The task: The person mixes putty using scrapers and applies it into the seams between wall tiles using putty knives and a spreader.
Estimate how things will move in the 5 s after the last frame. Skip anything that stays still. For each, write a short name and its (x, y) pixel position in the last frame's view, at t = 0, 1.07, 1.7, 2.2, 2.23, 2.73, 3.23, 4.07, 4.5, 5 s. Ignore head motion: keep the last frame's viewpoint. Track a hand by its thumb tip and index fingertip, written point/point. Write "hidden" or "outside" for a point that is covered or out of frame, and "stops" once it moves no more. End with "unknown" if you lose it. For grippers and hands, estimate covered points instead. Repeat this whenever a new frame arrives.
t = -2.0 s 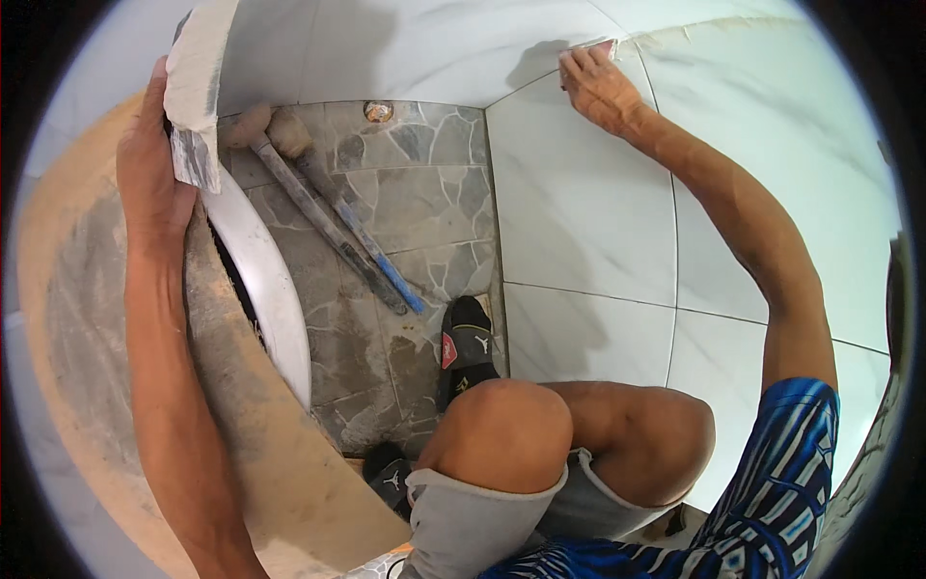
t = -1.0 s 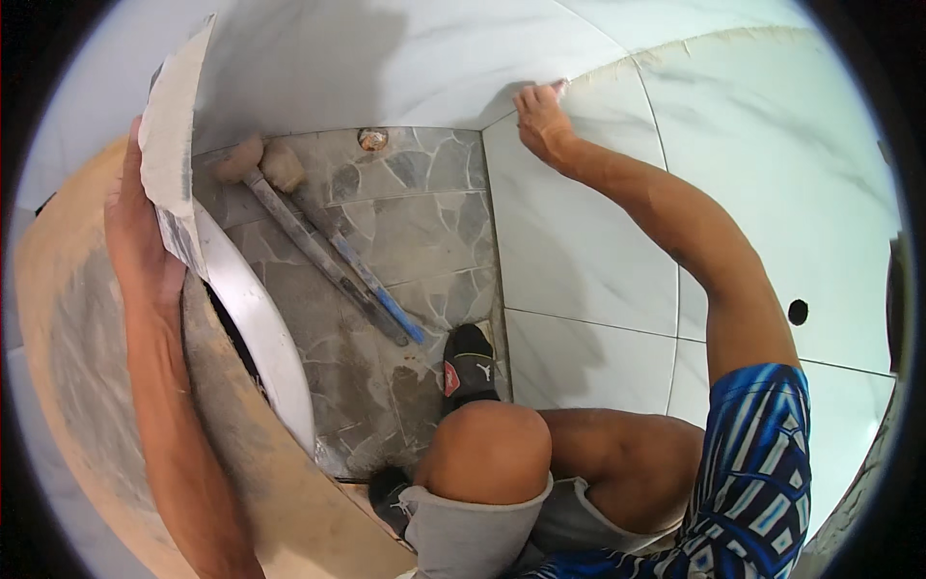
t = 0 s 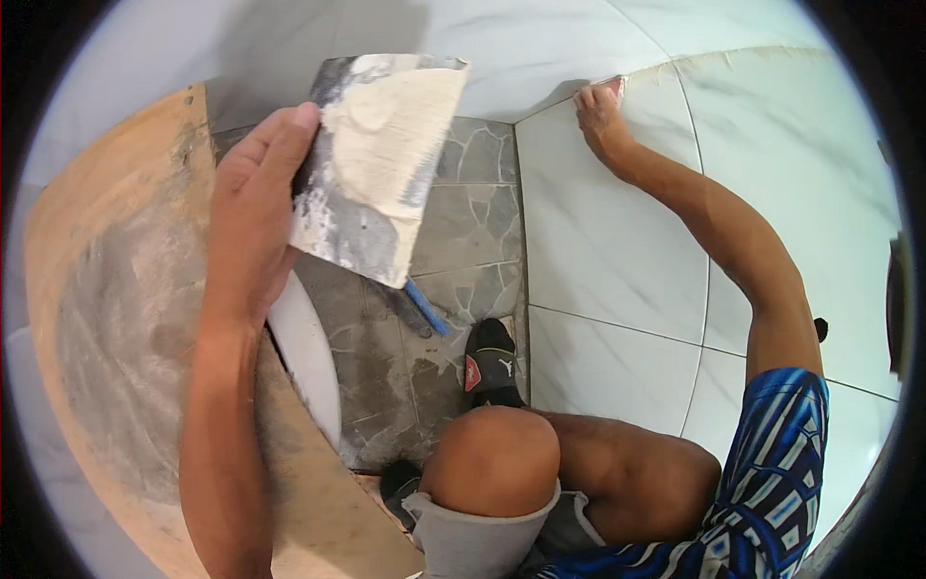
large metal scraper with putty: (376, 164) (388, 172) (413, 163) (388, 174) (386, 177) (392, 170) (378, 167) (381, 164) (369, 181) (376, 179)
small pink-backed putty spreader: (612, 90) (602, 95) (635, 87) (635, 90) (634, 89) (678, 72) (579, 127) (573, 112) (587, 98) (563, 112)
left hand: (301, 105)/(338, 112) (326, 109)/(359, 134) (342, 111)/(374, 128) (327, 121)/(360, 132) (326, 122)/(360, 134) (328, 121)/(358, 132) (317, 133)/(345, 135) (318, 135)/(344, 149) (308, 138)/(341, 136) (314, 137)/(347, 131)
right hand: (595, 123)/(595, 113) (585, 135)/(587, 126) (603, 120)/(610, 111) (632, 118)/(634, 108) (634, 121)/(634, 109) (648, 104)/(655, 96) (607, 137)/(597, 126) (596, 139)/(583, 111) (570, 130)/(566, 119) (537, 142)/(542, 135)

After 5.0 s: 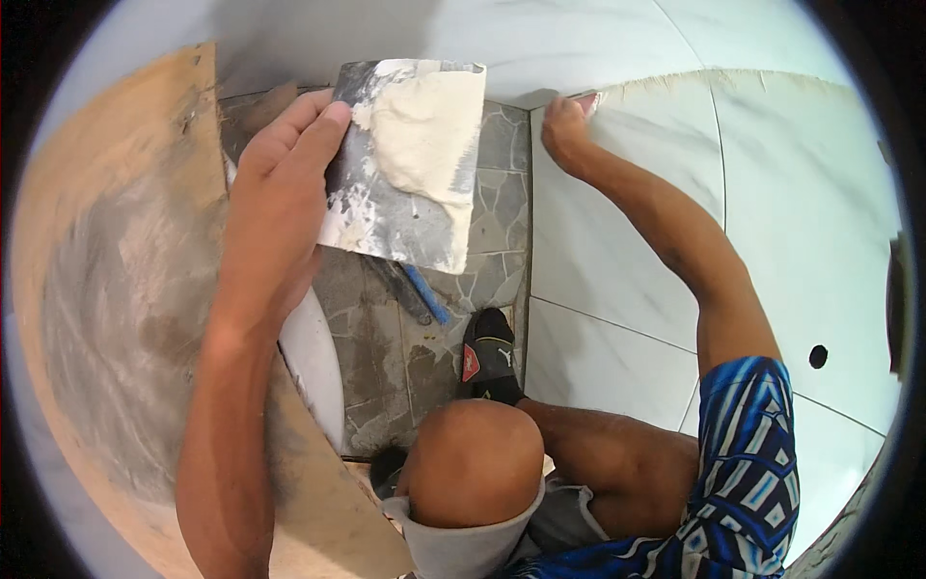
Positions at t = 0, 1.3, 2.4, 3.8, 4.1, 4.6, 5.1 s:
small pink-backed putty spreader: (584, 104) (608, 92) (581, 100) (550, 109) (552, 119) (549, 111) (538, 141)
left hand: (339, 109)/(375, 105) (342, 110)/(381, 105) (346, 105)/(383, 103) (332, 108)/(362, 100) (335, 110)/(365, 107) (323, 114)/(351, 100) (333, 111)/(363, 103)
right hand: (555, 132)/(561, 125) (588, 130)/(587, 120) (562, 129)/(565, 116) (527, 131)/(529, 120) (519, 155)/(522, 147) (527, 144)/(531, 130) (555, 135)/(555, 131)

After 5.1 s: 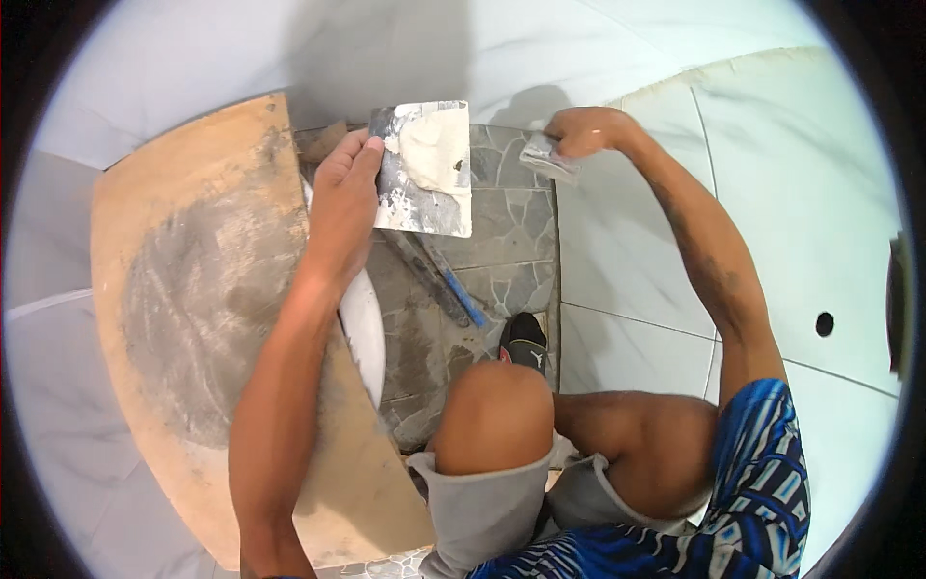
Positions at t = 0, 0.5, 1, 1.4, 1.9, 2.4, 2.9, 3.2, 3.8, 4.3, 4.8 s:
large metal scraper with putty: (422, 168) (450, 158) (444, 163) (436, 156) (439, 161) (441, 162) (440, 165) (441, 165) (435, 167) (430, 165) (422, 169)
small pink-backed putty spreader: (550, 158) (513, 91) (411, 102) (384, 94) (396, 94) (399, 93) (398, 95) (397, 95) (393, 95) (395, 101) (424, 95)
left hand: (379, 141)/(399, 135) (397, 135)/(422, 126) (393, 138)/(416, 130) (391, 132)/(399, 128) (406, 130)/(402, 119) (407, 132)/(406, 119) (406, 133)/(408, 120) (406, 134)/(407, 120) (400, 131)/(403, 121) (391, 134)/(393, 132) (382, 130)/(402, 123)
right hand: (562, 151)/(564, 147) (514, 119)/(507, 117) (481, 148)/(455, 142) (556, 186)/(518, 158) (528, 200)/(477, 172) (524, 199)/(498, 190) (514, 199)/(484, 182) (517, 196)/(487, 188) (517, 206)/(502, 202) (536, 262)/(547, 248) (492, 233)/(492, 240)

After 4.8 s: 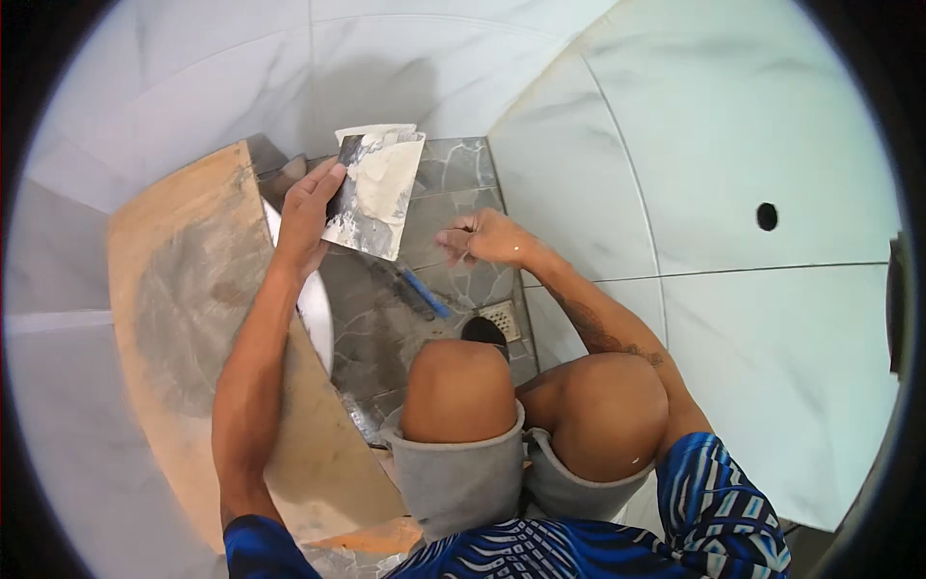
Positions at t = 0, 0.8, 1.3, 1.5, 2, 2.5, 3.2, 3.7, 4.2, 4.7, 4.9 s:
large metal scraper with putty: (373, 195) (376, 230) (360, 215) (372, 168) (391, 171) (404, 171) (412, 137) (386, 112) (430, 75) (425, 74) (436, 93)
small pink-backed putty spreader: (370, 135) (366, 171) (456, 173) (453, 174) (455, 138) (458, 127) (472, 103) (445, 82) (496, 51) (498, 78) (492, 110)
cement-stained plywood board: (217, 340) (217, 340) (217, 340) (217, 340) (217, 340) (217, 340) (268, 171) (250, 99) stops
left hand: (339, 168)/(357, 158) (335, 208)/(351, 212) (323, 205)/(339, 207) (331, 173)/(344, 173) (357, 182)/(369, 187) (259, 186)/(270, 176) (286, 190)/(299, 180) (244, 225)/(269, 197) (238, 244)/(272, 193) (254, 209)/(277, 177) (253, 176)/(272, 159)
right hand: (439, 240)/(443, 246) (383, 238)/(370, 230) (460, 189)/(439, 196) (459, 183)/(439, 197) (455, 146)/(447, 178) (462, 141)/(456, 158) (472, 109)/(465, 133) (447, 94)/(438, 109) (489, 69)/(478, 75) (484, 90)/(476, 88) (468, 117)/(464, 116)

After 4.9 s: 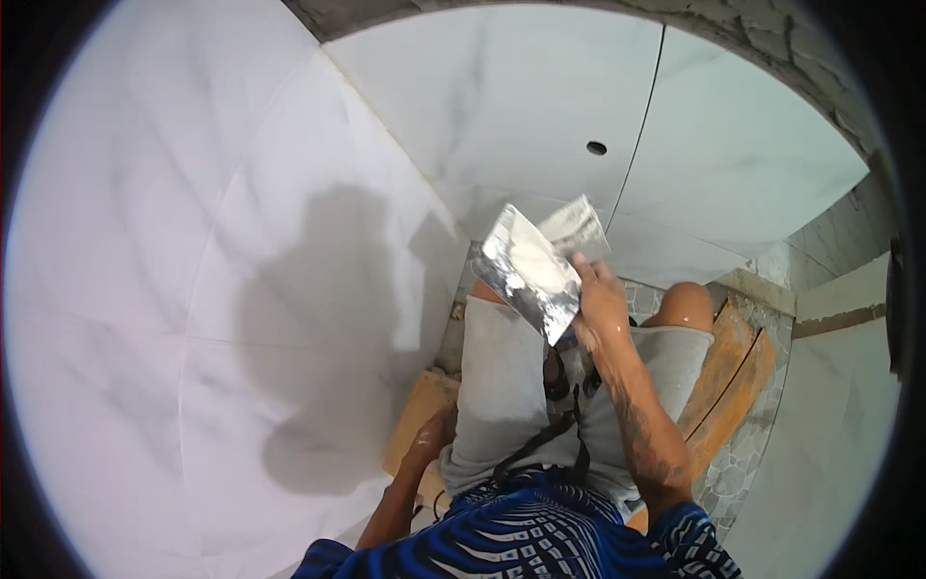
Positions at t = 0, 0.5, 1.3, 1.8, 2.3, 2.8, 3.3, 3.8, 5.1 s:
large metal scraper with putty: (530, 272) (540, 254) (525, 247) (482, 221) (479, 206) (477, 219) (478, 222) (473, 218) (442, 205)
small pink-backed putty spreader: (577, 232) (592, 225) (587, 221) (603, 259) (618, 265) (588, 214) (512, 217) (528, 233) (560, 255)
left hand: (462, 433)/(454, 406) (412, 346)/(407, 329) (507, 281)/(520, 277) (441, 221)/(457, 218) (444, 185)/(461, 183) (446, 200)/(463, 196) (456, 202)/(472, 200) (441, 203)/(456, 199) (407, 198)/(420, 190)
right hand: (576, 263)/(566, 259) (585, 252)/(580, 244) (587, 244)/(577, 249) (624, 274)/(607, 263) (639, 281)/(625, 264) (597, 244)/(595, 220) (557, 236)/(519, 220) (565, 236)/(536, 224) (573, 262)/(551, 240)

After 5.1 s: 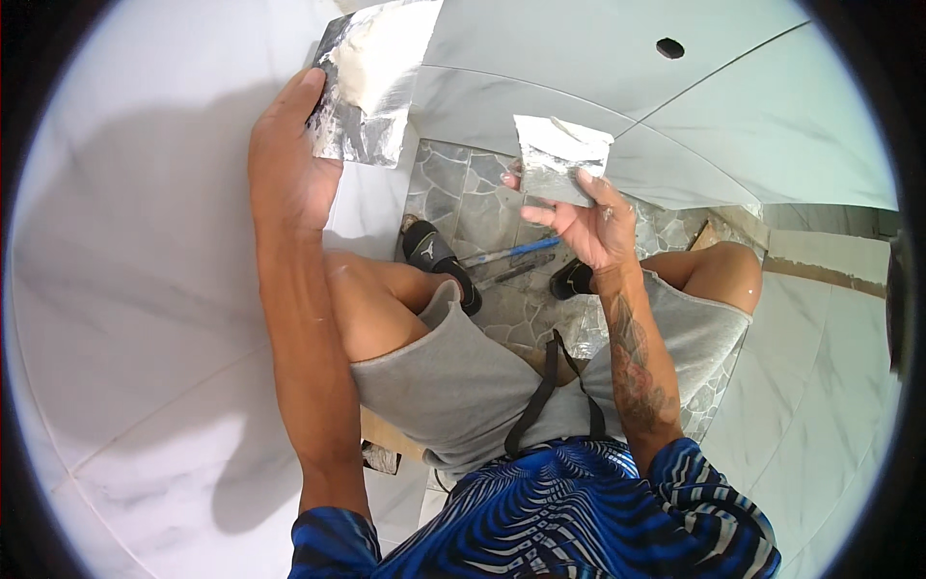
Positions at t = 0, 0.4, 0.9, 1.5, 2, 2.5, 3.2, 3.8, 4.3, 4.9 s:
large metal scraper with putty: (372, 81) (369, 80) (368, 84) (364, 80) (332, 80) stops
small pink-backed putty spreader: (561, 161) (596, 136) (633, 156) (485, 142) (430, 104) (463, 138) (419, 80) (412, 67) (410, 71) (465, 89)
left hand: (310, 73)/(335, 63) (308, 76)/(337, 61) (317, 65)/(339, 57) (305, 73)/(329, 65) (277, 85)/(303, 71) (274, 86)/(299, 69) (277, 84)/(305, 67) stops
right hand: (585, 173)/(543, 138) (635, 163)/(572, 113) (680, 187)/(615, 124) (462, 167)/(496, 160) (418, 122)/(432, 124) (502, 132)/(457, 130) (423, 74)/(410, 77) (425, 68)/(409, 71) (425, 74)/(409, 73) (474, 91)/(457, 88)

